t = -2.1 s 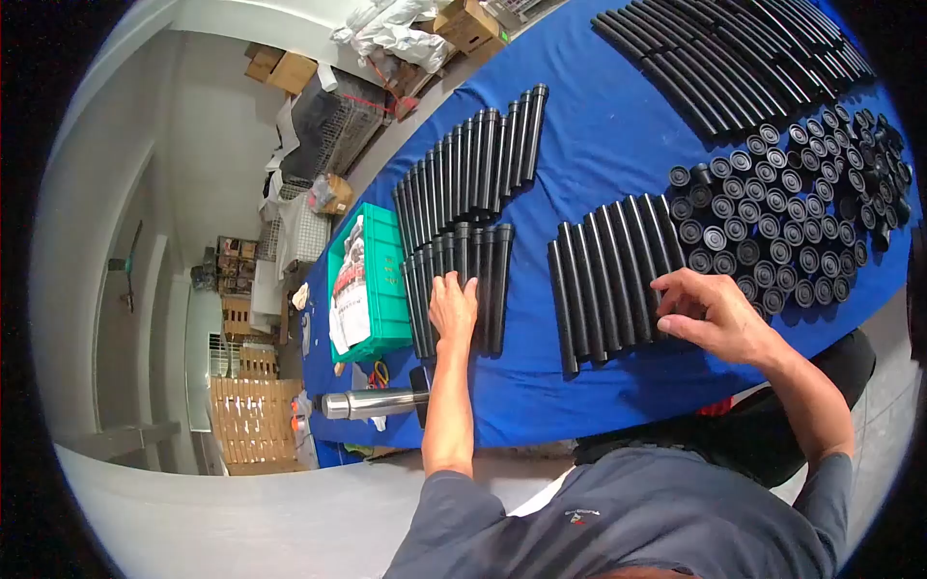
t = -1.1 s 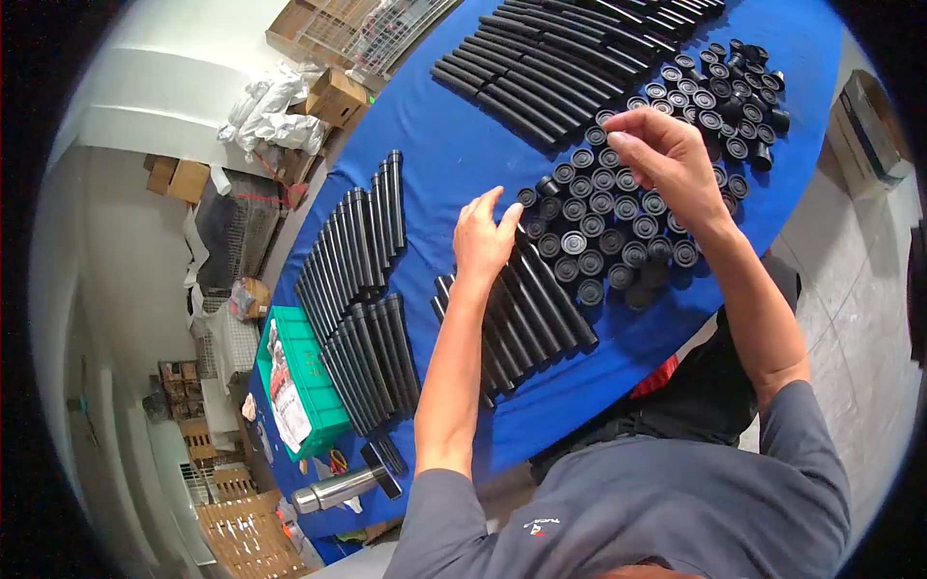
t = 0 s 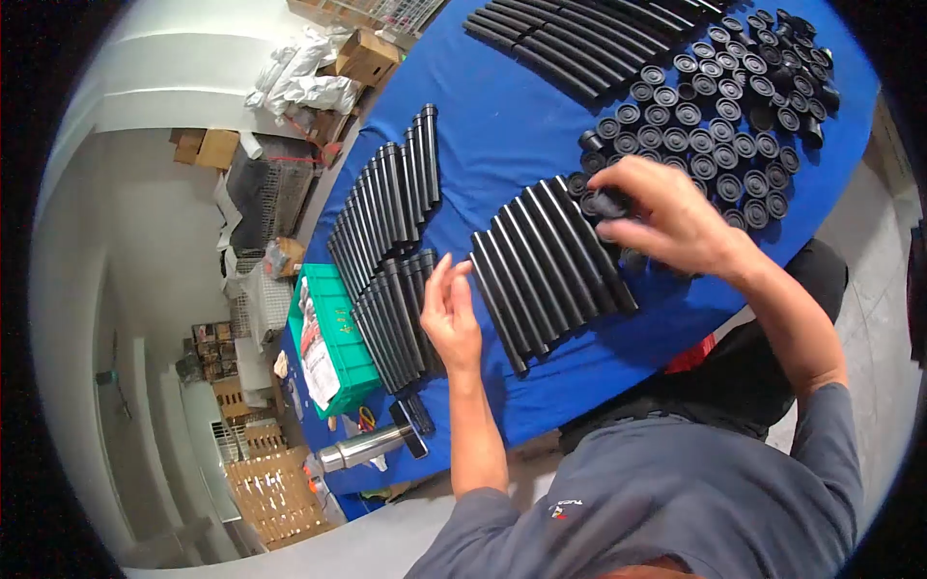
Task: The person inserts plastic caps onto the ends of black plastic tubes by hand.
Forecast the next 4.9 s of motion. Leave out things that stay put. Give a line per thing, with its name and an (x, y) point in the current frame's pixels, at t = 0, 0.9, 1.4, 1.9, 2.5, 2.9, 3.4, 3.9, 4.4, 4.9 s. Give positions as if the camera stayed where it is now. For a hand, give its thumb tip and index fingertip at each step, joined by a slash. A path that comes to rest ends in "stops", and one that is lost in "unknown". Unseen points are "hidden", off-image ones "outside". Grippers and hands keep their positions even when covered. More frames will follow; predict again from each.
black plastic tube: (494, 316) (504, 344) (570, 408) (572, 420) (543, 381) (556, 374) (553, 390) (558, 393) (531, 377) (557, 373)
left hand: (460, 277)/(448, 256) (509, 361)/(502, 334) (574, 433)/(576, 392) (555, 429)/(578, 406) (494, 384)/(513, 371) (559, 407)/(537, 390) (561, 411)/(546, 389) (556, 419)/(557, 395) (497, 384)/(507, 376) (554, 383)/(538, 362)
right hand: (611, 228)/(602, 187) (580, 357)/(551, 316) (591, 410)/(574, 400) (591, 422)/(574, 415) (583, 398)/(555, 367) (582, 388)/(562, 366) (581, 392)/(556, 373) (580, 402)/(568, 375) (578, 397)/(552, 362) (575, 384)/(559, 355)

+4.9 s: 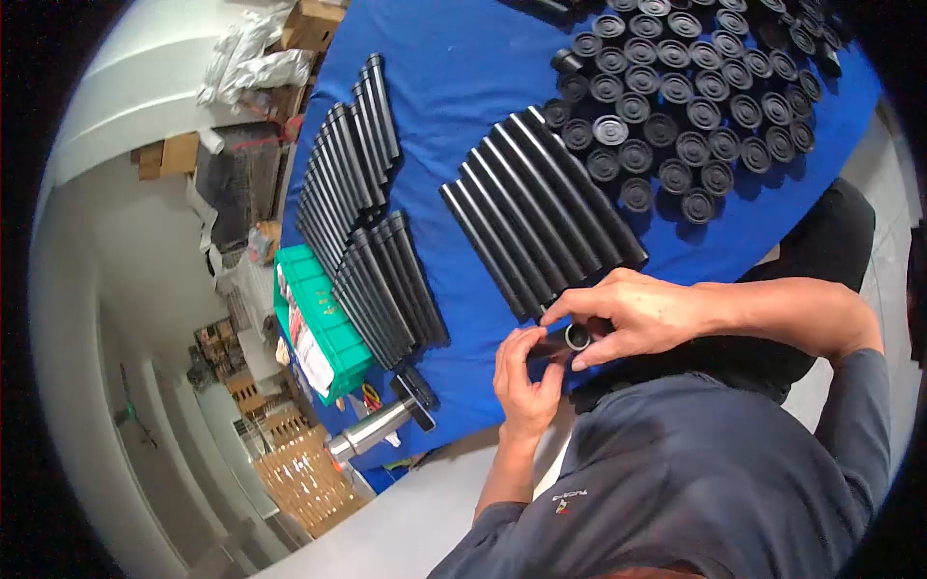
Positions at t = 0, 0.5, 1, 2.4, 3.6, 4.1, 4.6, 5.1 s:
black plastic tube: (558, 345) (563, 359) (511, 317) (470, 332) (476, 322) (485, 338) (503, 330) (494, 335)
round black plastic cap: hidden hidden hidden (567, 267) (570, 281) (590, 304) hidden hidden
left hand: (556, 353)/(535, 333) (571, 385)/(563, 359) (573, 384)/(551, 357) (490, 331)/(470, 302) (500, 317)/(492, 289) (492, 346)/(481, 320) (493, 343)/(484, 315) (489, 339)/(481, 316)
right hand: (580, 365)/(558, 329) (582, 375)/(566, 345) (564, 295)/(555, 287) (566, 294)/(537, 256) (574, 313)/(556, 267) (576, 340)/(555, 296) (578, 339)/(559, 304) (581, 334)/(556, 300)

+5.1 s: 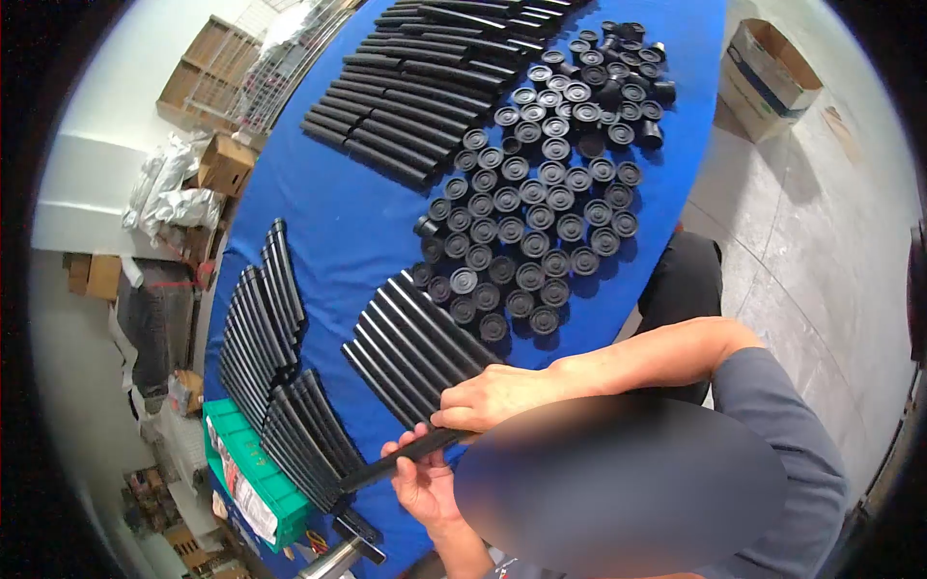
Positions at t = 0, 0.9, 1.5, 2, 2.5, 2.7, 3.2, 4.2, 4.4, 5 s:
black plastic tube: (403, 457) (415, 455) (408, 470) (406, 469) (410, 455) (403, 453) (392, 457) (397, 443) (413, 456) (376, 448)
left hand: (401, 462)/(391, 446) (398, 462)/(390, 443) (402, 467)/(388, 448) (396, 464)/(388, 446) (394, 456)/(391, 440) (394, 457)/(386, 438) (403, 456)/(391, 440) (323, 473)/(299, 463) (437, 463)/(408, 439) (401, 460)/(379, 449)
right hand: (470, 443)/(442, 422) (469, 445)/(461, 421) (467, 446)/(467, 418) (468, 443)/(459, 420) (472, 446)/(467, 419) (471, 433)/(458, 415) (471, 440)/(467, 417) (472, 421)/(460, 400) (481, 426)/(461, 410) (465, 423)/(398, 395)

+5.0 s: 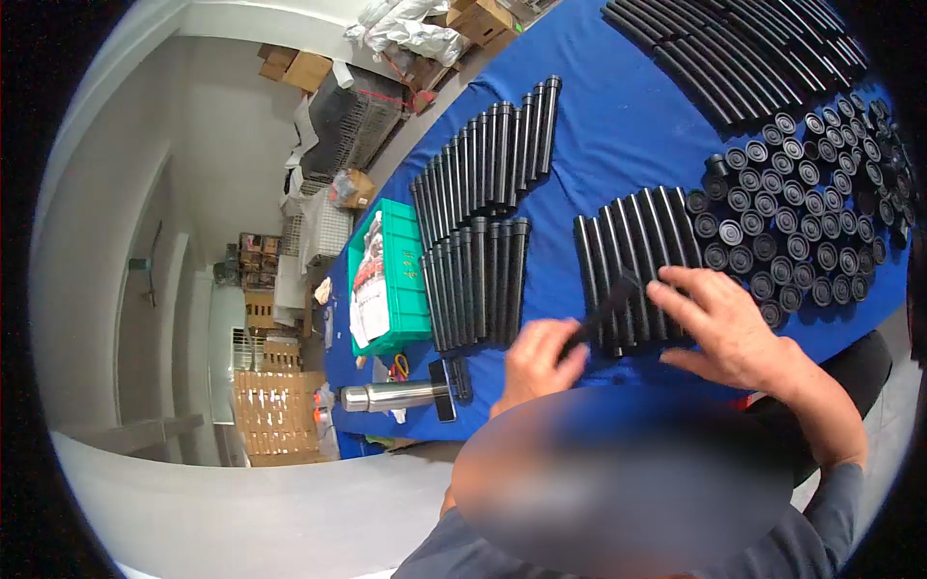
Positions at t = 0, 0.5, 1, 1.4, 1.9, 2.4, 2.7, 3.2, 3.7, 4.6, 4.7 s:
black plastic tube: (591, 323) (492, 270) stops
round black plastic cap: (627, 285) (494, 220) stops
round black plastic cap: (695, 201) (695, 201) (695, 201) (695, 201) (695, 201) (693, 189) (666, 174) (675, 271) (753, 194) (770, 175) (770, 175)
left hand: (580, 349)/(573, 326) (496, 269)/(481, 262) (502, 272)/(479, 255) (538, 256)/(524, 240) (695, 205)/(681, 178) (705, 191)/(690, 161) (666, 176)/(654, 150) (661, 287)/(658, 279) (643, 300)/(645, 289) (588, 526)/(594, 503) (564, 513)/(608, 506)
right hand: (677, 353)/(656, 289) (674, 349)/(660, 291) (670, 352)/(658, 311) (655, 419)/(668, 399) (660, 413)/(670, 391) (666, 410)/(674, 386) (667, 393)/(674, 370) (682, 327)/(680, 288) (759, 216)/(759, 184) (771, 192)/(773, 150) (769, 187)/(771, 146)

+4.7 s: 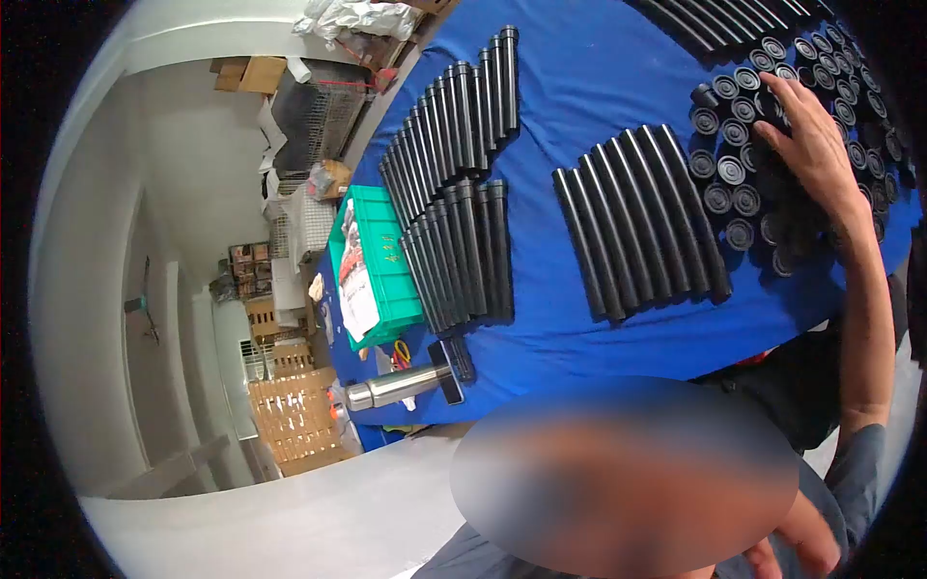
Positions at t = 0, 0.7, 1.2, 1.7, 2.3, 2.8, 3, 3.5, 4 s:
black plastic tube: (579, 245) (579, 245) (553, 252) (570, 273) (659, 335) (648, 334) (602, 336) (657, 337) (653, 347)
round black plastic cap: (768, 104) hidden hidden (770, 135) stops
left hand: (552, 568)/outside (580, 253)/(562, 224) (564, 237)/(531, 218) (580, 297)/(572, 265) (648, 361)/(636, 331) (636, 360)/(627, 328) (586, 346)/(577, 307) (613, 359)/(633, 368) (633, 359)/(624, 336)
right hand: (768, 118)/(765, 72) (781, 100)/(787, 51) (785, 99)/(786, 57) (673, 353)/(657, 297) (673, 367)/(663, 331) (663, 372)/(651, 322) (663, 387)/(644, 302) (677, 359)/(648, 330) (678, 369)/(649, 331)

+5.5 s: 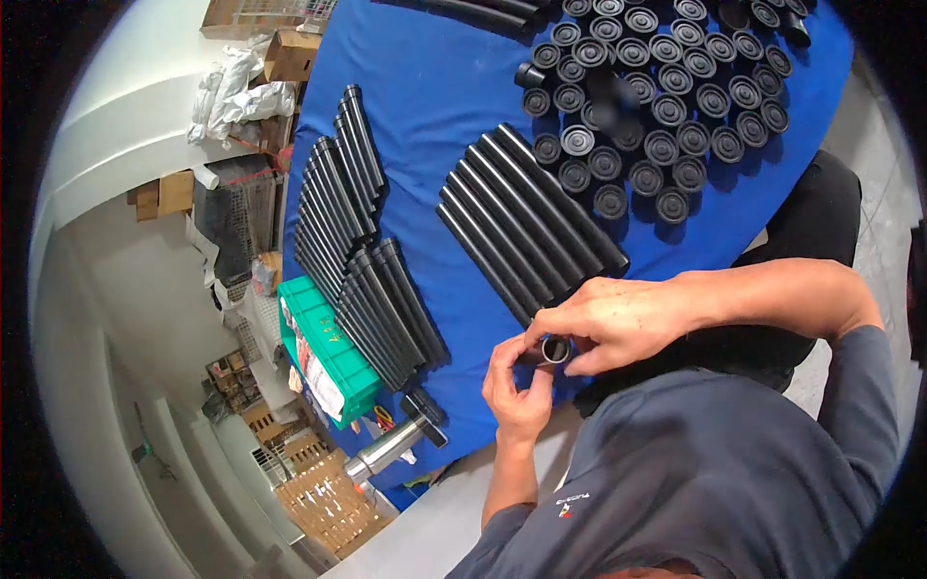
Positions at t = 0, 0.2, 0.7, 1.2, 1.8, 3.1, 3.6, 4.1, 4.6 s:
black plastic tube: (549, 352) (547, 353) (555, 361) (482, 351) (444, 363) (456, 345) (467, 348) (471, 350) (480, 346)
round black plastic cap: (600, 83) (600, 83) hidden hidden (534, 300) (547, 295) (570, 307) hidden hidden
left hand: (550, 357)/(524, 340) (544, 359)/(524, 336) (503, 371)/(541, 335) (484, 358)/(488, 331) (472, 360)/(450, 331) (481, 336)/(465, 305) (476, 351)/(464, 328) stops
right hand: (574, 371)/(546, 347) (565, 365)/(546, 342) (578, 374)/(553, 340) (615, 75)/(561, 40) (546, 329)/(524, 291) (554, 322)/(531, 284) (557, 339)/(540, 307) (560, 337)/(537, 311) (562, 336)/(559, 307)

